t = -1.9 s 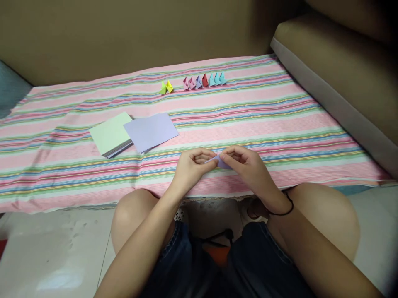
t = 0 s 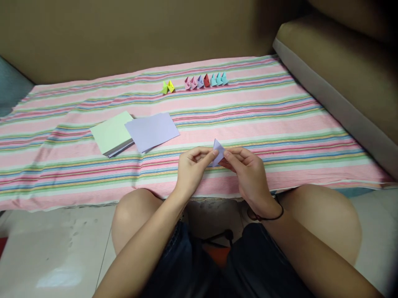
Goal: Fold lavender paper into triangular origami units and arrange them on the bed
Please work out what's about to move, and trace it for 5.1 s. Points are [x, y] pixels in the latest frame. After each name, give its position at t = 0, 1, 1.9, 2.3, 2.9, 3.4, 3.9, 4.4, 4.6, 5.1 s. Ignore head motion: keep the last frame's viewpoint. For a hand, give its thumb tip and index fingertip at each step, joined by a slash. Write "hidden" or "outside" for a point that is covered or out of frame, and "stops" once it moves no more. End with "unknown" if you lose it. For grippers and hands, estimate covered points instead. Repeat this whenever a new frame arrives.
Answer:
folded lavender origami paper: [218, 152] [218, 157] [215, 158] [214, 158] [213, 158] [215, 159] [222, 158] [222, 150] [222, 150] [217, 158]
left hand: [220, 152]/[219, 152] [223, 158]/[218, 158] [217, 151]/[215, 156] [214, 149]/[214, 156] [205, 145]/[211, 154] [209, 148]/[209, 152] [212, 148]/[212, 157] [216, 154]/[216, 149] [218, 152]/[215, 149] [222, 163]/[218, 156]
right hand: [225, 152]/[223, 152] [229, 159]/[225, 156] [221, 155]/[220, 155] [220, 155]/[220, 155] [220, 155]/[219, 156] [221, 154]/[220, 155] [227, 153]/[225, 153] [224, 157]/[223, 150] [225, 157]/[224, 154] [221, 163]/[219, 161]

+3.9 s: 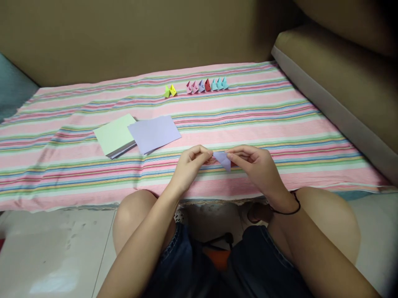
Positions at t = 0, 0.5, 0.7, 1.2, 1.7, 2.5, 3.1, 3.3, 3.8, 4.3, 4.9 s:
folded lavender origami paper: [223, 160] [223, 152] [223, 153] [218, 160] [218, 158] [211, 142] [216, 149] [218, 151] [214, 150] [218, 137] [216, 139]
left hand: [213, 151]/[213, 158] [218, 156]/[217, 152] [219, 155]/[216, 151] [222, 165]/[219, 158] [220, 161]/[218, 159] [215, 148]/[211, 150] [218, 150]/[221, 155] [218, 149]/[219, 156] [214, 141]/[213, 153] [212, 134]/[217, 129] [218, 141]/[222, 137]
right hand: [227, 156]/[226, 155] [224, 159]/[224, 152] [225, 159]/[224, 156] [221, 165]/[220, 163] [220, 161]/[219, 162] [217, 143]/[217, 153] [223, 150]/[221, 162] [222, 151]/[221, 163] [220, 149]/[218, 147] [226, 142]/[222, 137] [220, 147]/[217, 135]

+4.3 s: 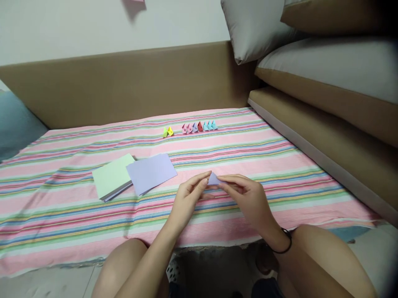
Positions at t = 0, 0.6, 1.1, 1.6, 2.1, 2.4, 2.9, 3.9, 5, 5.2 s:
folded lavender origami paper: [213, 180] [212, 182] [216, 187] [217, 187] [214, 185] [218, 182] [221, 186] [227, 188] [218, 180] [218, 183]
left hand: [208, 179]/[212, 171] [214, 184]/[218, 178] [213, 189]/[218, 177] [214, 187]/[218, 179] [218, 190]/[211, 181] [222, 191]/[214, 186] [225, 196]/[222, 196] [225, 197]/[223, 208] [219, 187]/[218, 200] [219, 189]/[218, 202]
right hand: [221, 184]/[217, 179] [216, 191]/[212, 177] [219, 189]/[216, 182] [221, 187]/[219, 182] [218, 189]/[220, 183] [220, 185]/[223, 177] [219, 187]/[218, 185] [218, 192]/[220, 193] [217, 186]/[219, 195] [220, 187]/[222, 201]

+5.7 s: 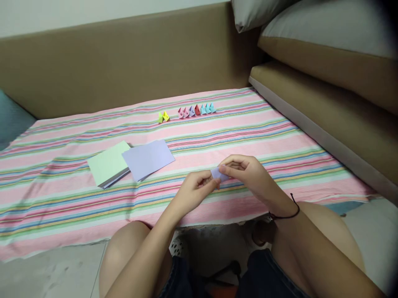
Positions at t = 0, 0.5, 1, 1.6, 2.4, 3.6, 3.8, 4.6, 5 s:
folded lavender origami paper: [218, 173] [218, 178] [216, 171] [210, 174] [213, 173] [215, 174] [215, 174] [221, 168] [212, 168]
left hand: [221, 178]/[216, 190] [221, 181]/[215, 193] [213, 169]/[214, 185] [211, 168]/[207, 178] [211, 169]/[215, 170] [213, 174]/[213, 174] [212, 174]/[212, 174] [218, 181]/[213, 178] [204, 172]/[205, 177]
right hand: [219, 170]/[220, 172] [216, 171]/[219, 176] [215, 173]/[216, 172] [210, 179]/[216, 181] [215, 172]/[213, 169] [216, 176]/[212, 175] [217, 174]/[213, 172] [231, 160]/[223, 154] [224, 172]/[219, 169]

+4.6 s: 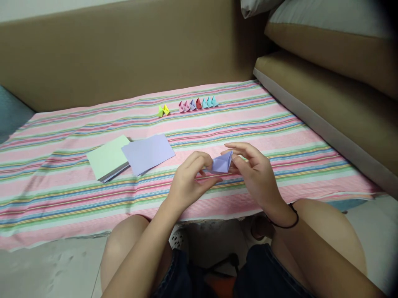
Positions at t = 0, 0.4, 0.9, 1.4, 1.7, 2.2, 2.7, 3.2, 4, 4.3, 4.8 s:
folded lavender origami paper: [222, 163] [213, 163] [217, 166] [215, 164] [215, 164] [216, 169] [219, 174] [213, 164] stops
left hand: [219, 176]/[213, 173] [204, 168]/[205, 173] [215, 172]/[202, 175] [211, 165]/[205, 164] [209, 162]/[206, 159] [218, 172]/[215, 163] [219, 176]/[217, 172] [213, 165]/[212, 166] stops
right hand: [233, 155]/[225, 149] [226, 167]/[220, 165] [224, 168]/[226, 167] [222, 166]/[226, 164] [223, 165]/[226, 163] [221, 169]/[229, 156] [222, 166]/[223, 167] [215, 167]/[217, 168] stops

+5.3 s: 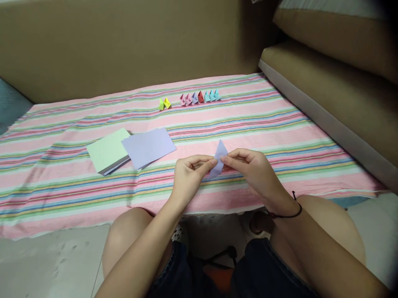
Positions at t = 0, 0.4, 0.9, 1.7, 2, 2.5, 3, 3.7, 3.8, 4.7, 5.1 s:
folded lavender origami paper: [219, 159] [220, 162] [216, 158] [210, 155] [206, 161] [204, 159] [205, 160] [208, 160] [207, 160] [212, 163] [210, 163]
left hand: [218, 160]/[218, 161] [223, 164]/[220, 166] [214, 157]/[214, 161] [208, 154]/[209, 157] [217, 161]/[217, 160] [210, 153]/[209, 155] [214, 157]/[211, 155] [213, 155]/[213, 156] [214, 155]/[214, 158] [210, 154]/[212, 156] [214, 159]/[212, 157]
right hand: [222, 158]/[223, 161] [223, 156]/[226, 163] [215, 159]/[224, 178] [214, 161]/[214, 176] [214, 168]/[221, 179] [215, 161]/[218, 174] [221, 157]/[221, 165] [222, 158]/[220, 164] [220, 161]/[219, 164] [218, 161]/[217, 163] [219, 164]/[214, 158]

